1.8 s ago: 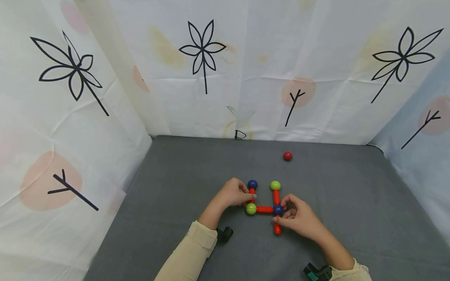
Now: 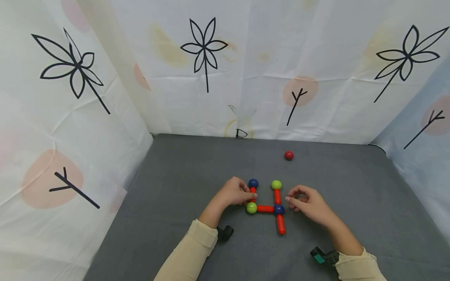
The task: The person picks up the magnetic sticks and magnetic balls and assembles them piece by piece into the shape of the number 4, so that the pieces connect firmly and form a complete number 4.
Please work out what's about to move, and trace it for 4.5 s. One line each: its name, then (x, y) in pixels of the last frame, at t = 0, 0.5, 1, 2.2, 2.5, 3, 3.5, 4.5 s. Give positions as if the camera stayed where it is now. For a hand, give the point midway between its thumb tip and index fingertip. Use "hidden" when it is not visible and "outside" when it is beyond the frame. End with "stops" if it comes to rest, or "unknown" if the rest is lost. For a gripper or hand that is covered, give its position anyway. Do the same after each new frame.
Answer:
red magnetic ball: (289, 155) (289, 155) (289, 155) (288, 155) (288, 155) (289, 156) (290, 160) (295, 186)
right hand: (287, 199) (298, 170) (296, 157) (290, 155) (291, 155) (291, 156) (293, 160) (297, 187)

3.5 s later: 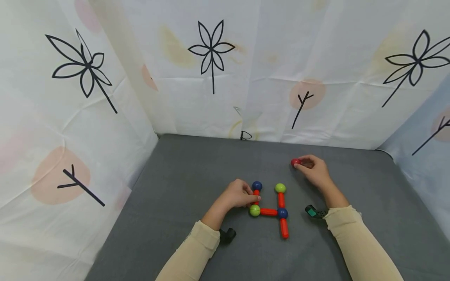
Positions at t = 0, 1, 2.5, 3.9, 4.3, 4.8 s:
red magnetic ball: (295, 163) (300, 189) (296, 237) (289, 246) stops
right hand: (298, 163) (302, 190) (297, 237) (290, 246) stops

